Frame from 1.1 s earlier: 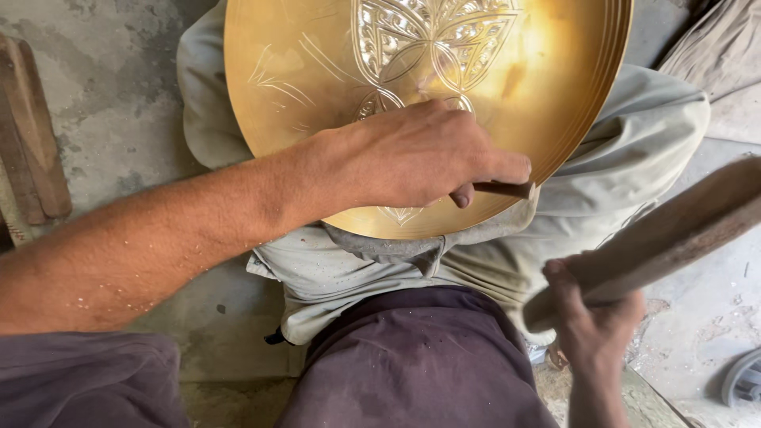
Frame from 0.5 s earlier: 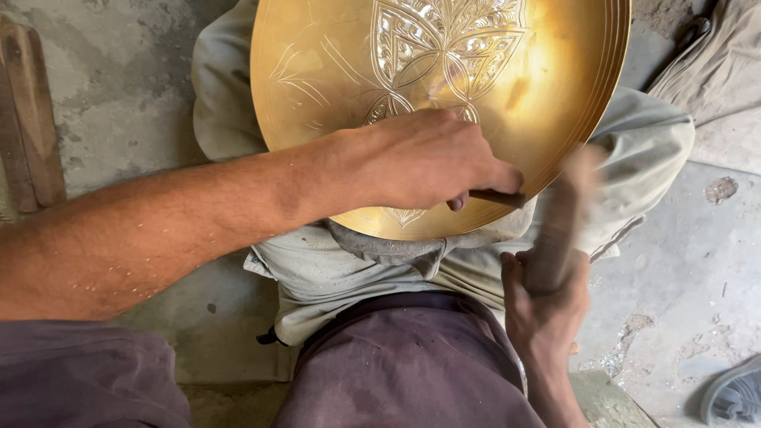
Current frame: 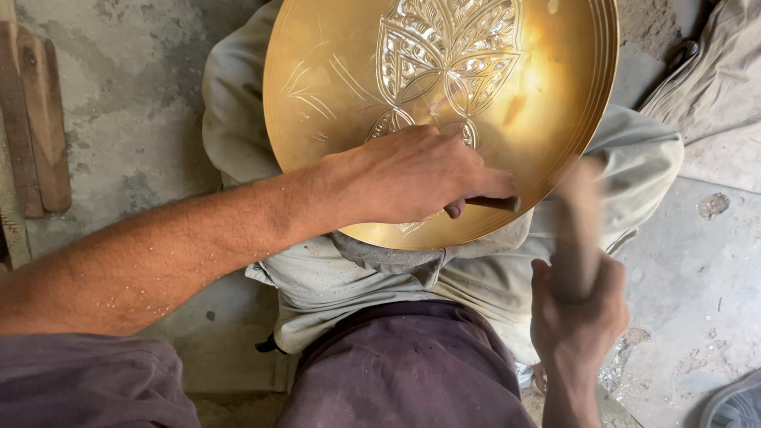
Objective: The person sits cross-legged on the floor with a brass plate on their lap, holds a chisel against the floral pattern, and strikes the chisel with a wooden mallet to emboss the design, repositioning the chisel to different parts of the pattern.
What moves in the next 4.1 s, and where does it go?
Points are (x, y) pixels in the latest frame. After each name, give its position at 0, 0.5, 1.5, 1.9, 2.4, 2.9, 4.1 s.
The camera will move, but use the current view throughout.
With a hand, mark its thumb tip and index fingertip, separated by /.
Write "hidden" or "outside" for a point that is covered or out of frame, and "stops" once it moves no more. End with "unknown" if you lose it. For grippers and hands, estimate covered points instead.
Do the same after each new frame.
wooden mallet: (577, 235) (539, 220) (574, 205) (646, 118) (497, 65) (487, 91) (562, 106)
small engraving chisel: (483, 201) (464, 190) (445, 171) (339, 173) (349, 173) (369, 172) (408, 157)
left hand: (462, 183)/(501, 191) (444, 197)/(476, 179) (436, 186)/(447, 161) (373, 171)/(346, 168) (381, 166)/(356, 173) (396, 166)/(367, 174) (424, 175)/(405, 155)
right hand: (537, 268)/(571, 257) (544, 258)/(577, 233) (581, 221)/(603, 192) (616, 190)/(669, 128) (604, 99)/outside (564, 80)/(492, 17) (629, 133)/(583, 90)

